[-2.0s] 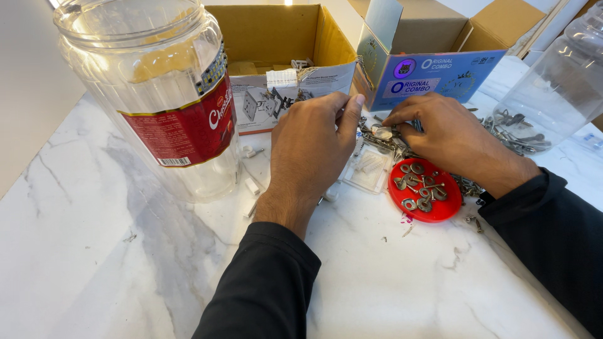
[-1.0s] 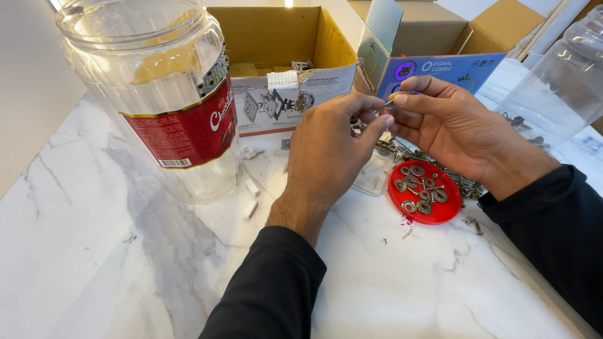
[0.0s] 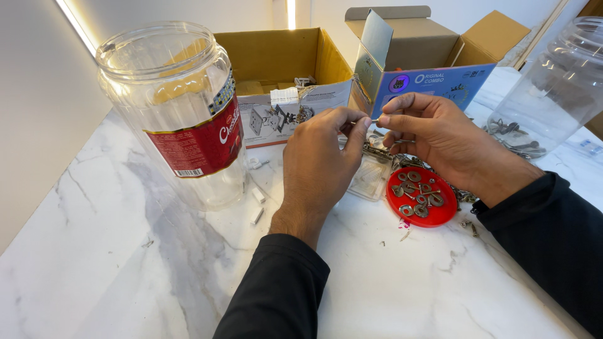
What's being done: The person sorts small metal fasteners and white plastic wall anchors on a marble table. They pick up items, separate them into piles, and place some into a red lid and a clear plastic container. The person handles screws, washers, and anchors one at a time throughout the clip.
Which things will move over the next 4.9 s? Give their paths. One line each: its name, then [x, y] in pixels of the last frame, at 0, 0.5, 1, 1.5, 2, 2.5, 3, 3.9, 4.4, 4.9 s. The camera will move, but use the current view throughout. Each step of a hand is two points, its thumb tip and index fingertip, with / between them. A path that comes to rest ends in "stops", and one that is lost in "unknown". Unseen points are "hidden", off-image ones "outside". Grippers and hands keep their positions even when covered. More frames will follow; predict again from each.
small thin metal pin: [374, 121] [370, 106] [315, 65] hidden hidden hidden hidden hidden hidden hidden
left hand: [367, 123]/[361, 124] [363, 111]/[360, 106] [313, 75]/[307, 64] [313, 89]/[306, 70] [341, 104]/[345, 85] [366, 160]/[382, 147] [355, 148]/[375, 136] [370, 137]/[376, 137] stops
right hand: [388, 118]/[387, 114] [396, 112]/[395, 109] [387, 121]/[388, 118] [383, 125]/[381, 121] [388, 127]/[389, 122] [409, 141]/[401, 129] [405, 140]/[403, 127] [412, 136]/[418, 123] [412, 125]/[417, 115] [405, 139]/[420, 126]

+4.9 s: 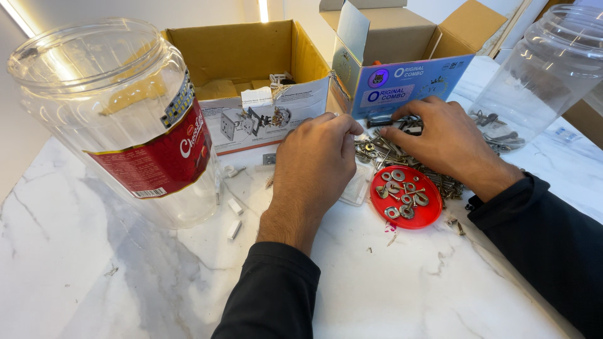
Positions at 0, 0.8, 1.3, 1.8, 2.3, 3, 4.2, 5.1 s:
shiny bent metal clip: hidden hidden hidden [375, 110] [369, 108] [273, 76] hidden hidden
left hand: [350, 136]/[354, 136] [350, 135]/[352, 136] [348, 133]/[350, 132] [351, 131]/[347, 103] [365, 115]/[358, 113] [295, 85]/[285, 71] [390, 121]/[392, 110] [398, 126]/[398, 117]
right hand: [384, 135]/[399, 121] [377, 142]/[376, 123] [371, 141]/[362, 121] [380, 123]/[380, 108] [379, 119]/[377, 104] [382, 114]/[378, 107] [443, 83]/[443, 72] [410, 123]/[414, 111]

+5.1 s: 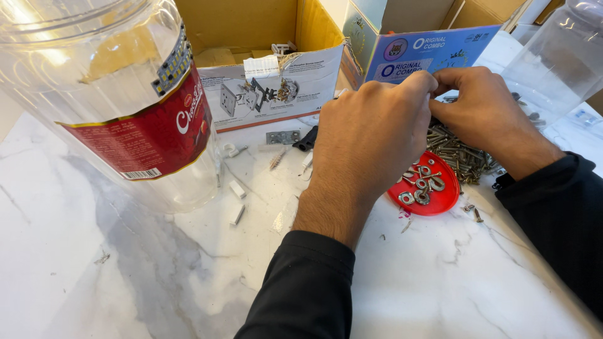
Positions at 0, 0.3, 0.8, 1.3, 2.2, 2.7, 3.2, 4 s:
metal key ring: hidden hidden hidden hidden [392, 84] [367, 58] hidden hidden
left hand: [421, 101]/[421, 91] [397, 104]/[394, 95] [384, 112]/[384, 102] [399, 114]/[395, 106] [407, 95]/[384, 51] [375, 71]/[367, 40] [317, 58]/outside [395, 111]/[385, 94]
right hand: [424, 102]/[428, 89] [423, 90]/[418, 76] [425, 108]/[432, 97] [411, 118]/[421, 108] [414, 87]/[415, 82] [413, 73]/[402, 64] [405, 81]/[393, 78] [399, 98]/[391, 90]

